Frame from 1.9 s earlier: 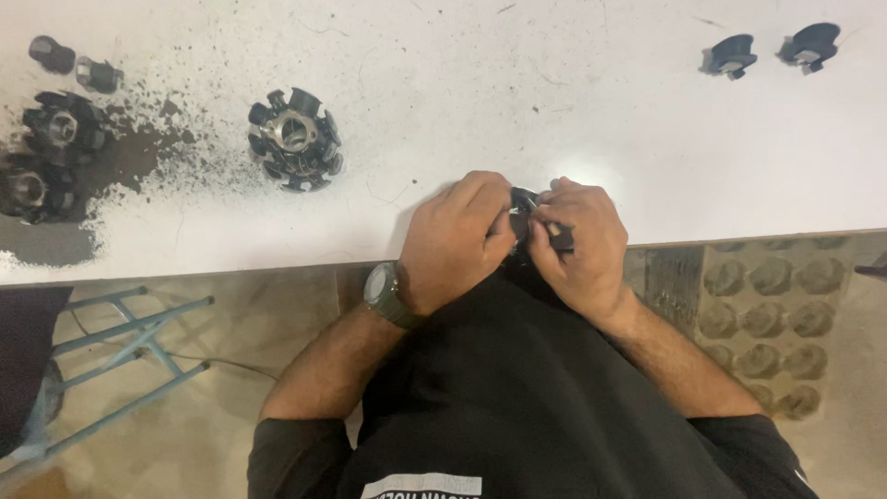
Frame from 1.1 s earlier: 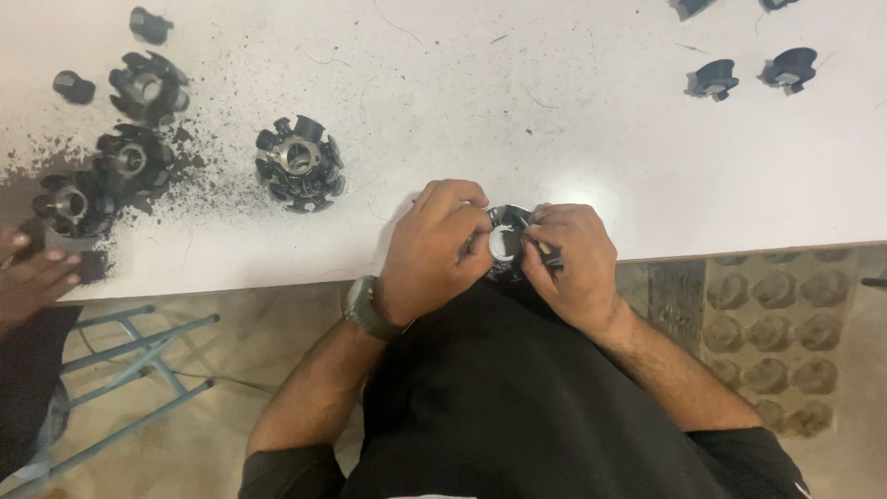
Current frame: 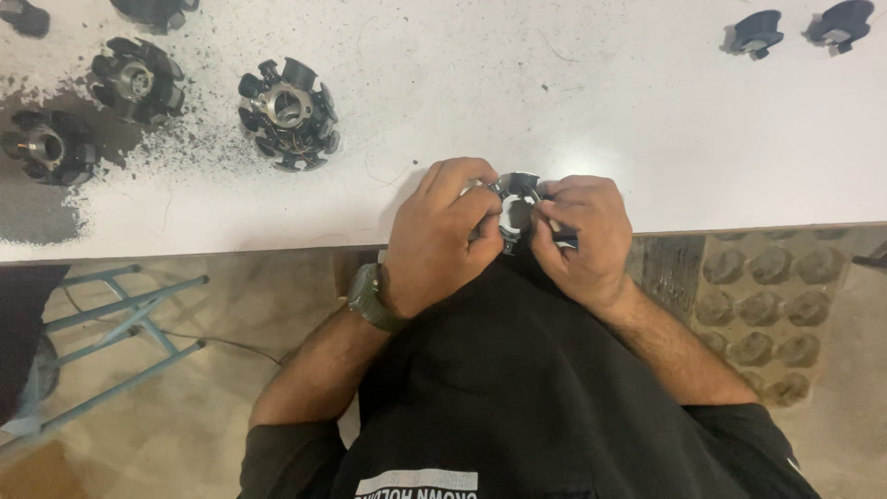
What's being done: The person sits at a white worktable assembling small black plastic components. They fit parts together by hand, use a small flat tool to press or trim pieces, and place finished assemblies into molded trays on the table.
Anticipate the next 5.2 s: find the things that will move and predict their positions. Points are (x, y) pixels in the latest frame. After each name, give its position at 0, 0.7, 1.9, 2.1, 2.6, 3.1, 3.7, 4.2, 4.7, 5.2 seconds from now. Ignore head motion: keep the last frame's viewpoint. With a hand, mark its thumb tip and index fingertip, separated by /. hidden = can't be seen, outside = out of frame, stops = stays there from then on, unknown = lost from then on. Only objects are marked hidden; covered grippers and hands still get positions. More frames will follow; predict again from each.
black stator core with metal hub: (514, 213) (517, 215) (514, 216) (512, 216) (513, 217) (625, 151) (665, 115) stops
black stator core with metal hub: (287, 105) (287, 105) (287, 105) (287, 105) (287, 105) (287, 105) (475, 186) (496, 196) stops
small flat blade with taped grip: (550, 222) (546, 227) (542, 233) (543, 233) (537, 229) (648, 148) (655, 178) (545, 197) (541, 208) (541, 204)
left hand: (491, 216)/(491, 210) (491, 221)/(491, 214) (491, 208)/(489, 199) (484, 215)/(486, 202) (490, 224)/(488, 214) (237, 133)/(144, 86) (500, 232)/(466, 117) (507, 207)/(491, 182) (503, 207)/(491, 189) (504, 203)/(488, 191)
right hand: (537, 210)/(550, 205) (532, 212)/(546, 206) (529, 221)/(538, 218) (529, 220)/(538, 218) (526, 218)/(532, 217) (642, 153)/(652, 144) (648, 188)/(685, 177) (544, 207)/(557, 194) (527, 205)/(538, 188) (526, 201)/(537, 181)

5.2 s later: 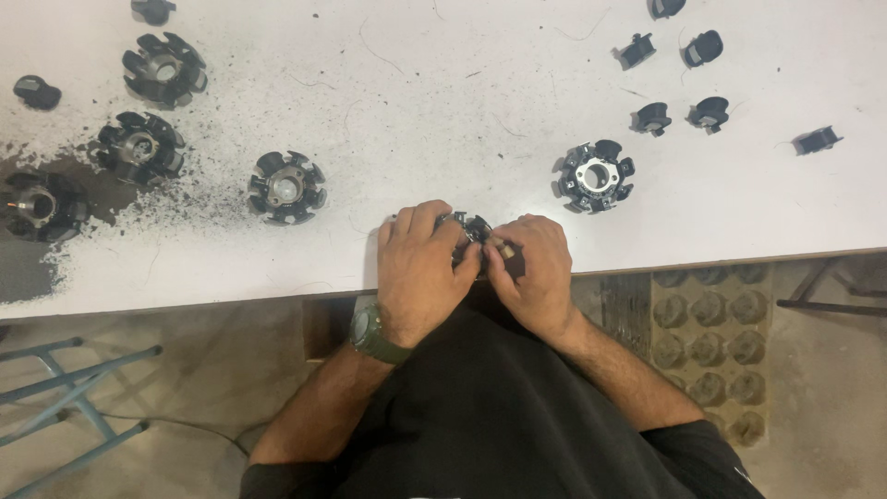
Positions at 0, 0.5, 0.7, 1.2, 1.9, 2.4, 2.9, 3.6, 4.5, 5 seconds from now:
left hand: (473, 250)/(458, 241) (472, 253)/(461, 237) (470, 251)/(465, 236) (461, 250)/(459, 240) (464, 243)/(455, 238) (462, 245)/(460, 238) (467, 243)/(459, 238) (457, 245)/(451, 237) (456, 226)/(459, 209) (448, 237)/(443, 227)
right hand: (491, 248)/(499, 230) (497, 249)/(506, 232) (495, 255)/(504, 244) (489, 257)/(494, 242) (490, 256)/(496, 242) (489, 257)/(491, 242) (492, 257)/(498, 244) (485, 253)/(486, 246) (490, 240)/(496, 230) (487, 240)/(493, 229)

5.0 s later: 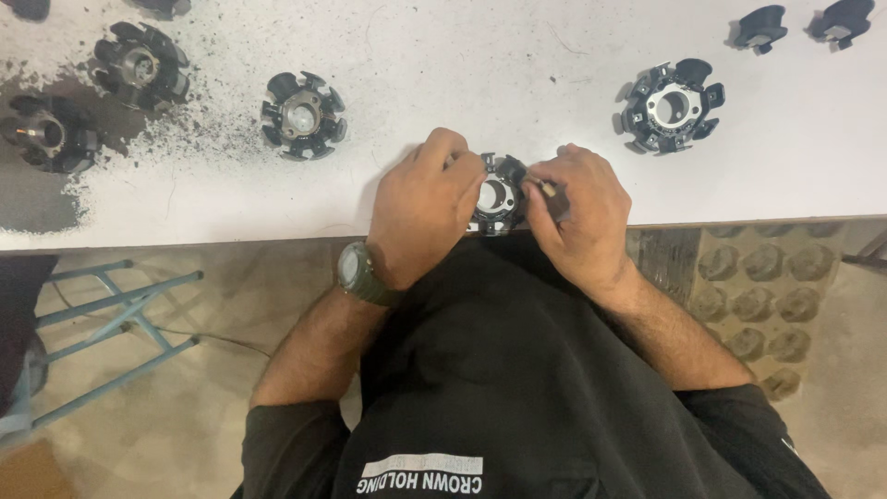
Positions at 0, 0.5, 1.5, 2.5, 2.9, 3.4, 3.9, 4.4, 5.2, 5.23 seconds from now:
black stator core with metal hub: (671, 107) (671, 107) (671, 107) (671, 107) (823, 58) stops
black stator core with metal hub: (489, 194) (492, 197) (501, 202) (523, 185) (648, 124) (701, 97) stops
black stator core with metal hub: (302, 115) (302, 115) (302, 115) (302, 115) (302, 115) (463, 192) (493, 191) stops
small flat blade with taped grip: (545, 189) (543, 189) (531, 208) (551, 185) (679, 124) (646, 155) (551, 171) (536, 178) (538, 206) (538, 206)
left hand: (483, 178)/(478, 167) (490, 180)/(485, 167) (484, 187)/(479, 180) (414, 201)/(410, 195) (294, 143)/(202, 101) (482, 237)/(490, 126) (524, 213)/(496, 185) (442, 223)/(431, 198) (493, 190)/(488, 174) (492, 190)/(488, 174)
right hand: (528, 183)/(537, 172) (527, 185)/(536, 173) (518, 204)/(524, 192) (541, 186)/(544, 176) (665, 121)/(686, 114) (642, 163)/(658, 153) (549, 177)/(561, 159) (527, 180)/(539, 162) (526, 206)/(532, 188) (526, 205)/(531, 188)

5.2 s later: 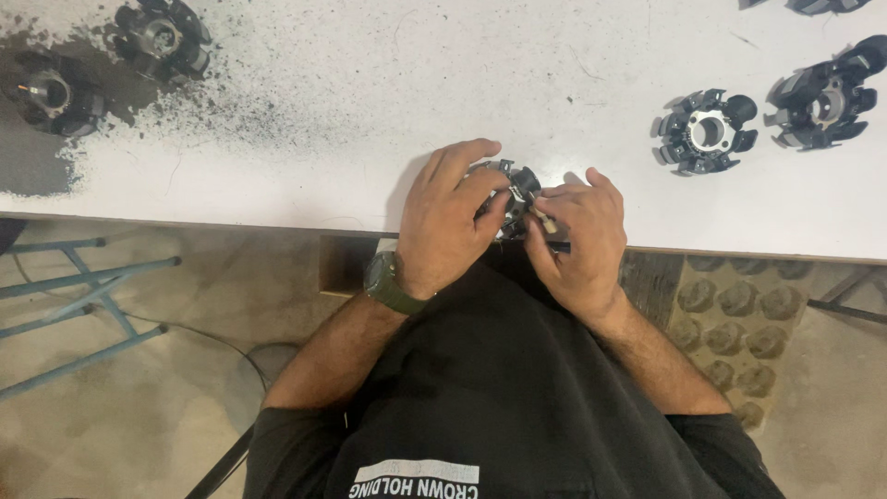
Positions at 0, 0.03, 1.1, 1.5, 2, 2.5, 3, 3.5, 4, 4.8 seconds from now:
small flat blade with taped grip: (545, 219) (545, 220) (544, 216) (552, 217) (552, 205) (552, 200) (550, 198) (533, 220) stops
left hand: (503, 199)/(500, 183) (502, 199)/(500, 183) (506, 198)/(497, 189) (504, 192)/(497, 169) (493, 186)/(493, 173) (497, 192)/(499, 179) (494, 205)/(499, 188) (492, 190)/(491, 181) (489, 194)/(486, 184) (481, 205)/(476, 200)
right hand: (532, 219)/(541, 201) (532, 217)/(541, 201) (530, 210)/(538, 198) (539, 212)/(546, 198) (536, 199)/(545, 184) (534, 196)/(544, 181) (533, 195)/(540, 180) (520, 217)/(526, 203) (521, 213)/(524, 201) (523, 218)/(529, 209)

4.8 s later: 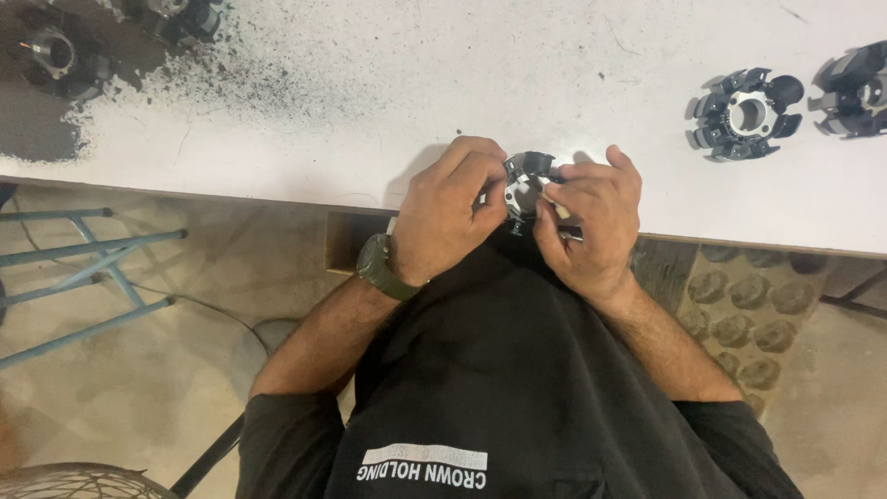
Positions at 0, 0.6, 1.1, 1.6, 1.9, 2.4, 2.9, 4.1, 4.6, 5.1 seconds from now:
black stator core with metal hub: (747, 115) (747, 115) outside hidden hidden hidden hidden hidden hidden hidden
black stator core with metal hub: (527, 193) (541, 183) (792, 71) (849, 60) outside outside stops
black stator core with metal hub: (169, 11) (169, 11) (169, 11) (169, 11) (169, 11) (487, 137) (524, 164) stops
small flat blade with taped grip: (557, 207) (560, 197) (804, 72) (843, 62) (674, 118) (674, 156) (570, 168) (562, 191) stops
left hand: (501, 186)/(496, 181) (492, 189)/(492, 177) (423, 180)/(424, 172) (200, 126)/(124, 95) (272, 53)/outside (491, 197)/(483, 73) (527, 173)/(513, 154) (520, 175)/(522, 155) (521, 180)/(520, 168) (523, 169)/(515, 161)
right hand: (543, 200)/(551, 191) (552, 184)/(552, 175) (785, 79)/(813, 63) (811, 76)/(841, 55) (667, 127)/(699, 113) (664, 168)/(699, 152) (561, 171)/(573, 150) (552, 188)/(562, 173) stops

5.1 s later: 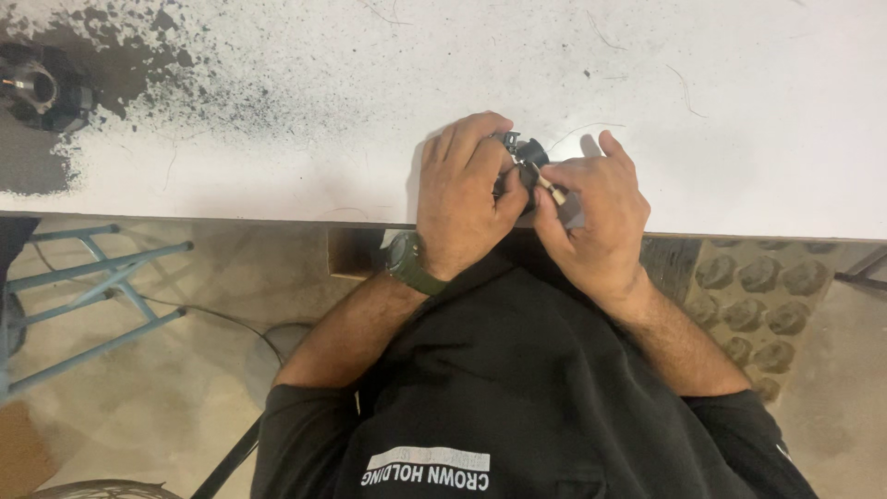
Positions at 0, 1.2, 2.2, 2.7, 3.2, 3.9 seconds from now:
black stator core with metal hub: (513, 173) (506, 178) (516, 186) (520, 185) (714, 120) (768, 101)
small flat blade with taped grip: (553, 191) (562, 180) (549, 197) (548, 197) (746, 111) (780, 115)
left hand: (513, 172)/(503, 165) (494, 161)/(495, 148) (492, 174)/(488, 160) (499, 184)/(495, 171) outside (541, 166)/(488, 67)
right hand: (540, 188)/(550, 173) (548, 175)/(556, 161) (535, 191)/(538, 181) (541, 189)/(539, 180) (741, 137)/(755, 124) (761, 133)/(791, 126)

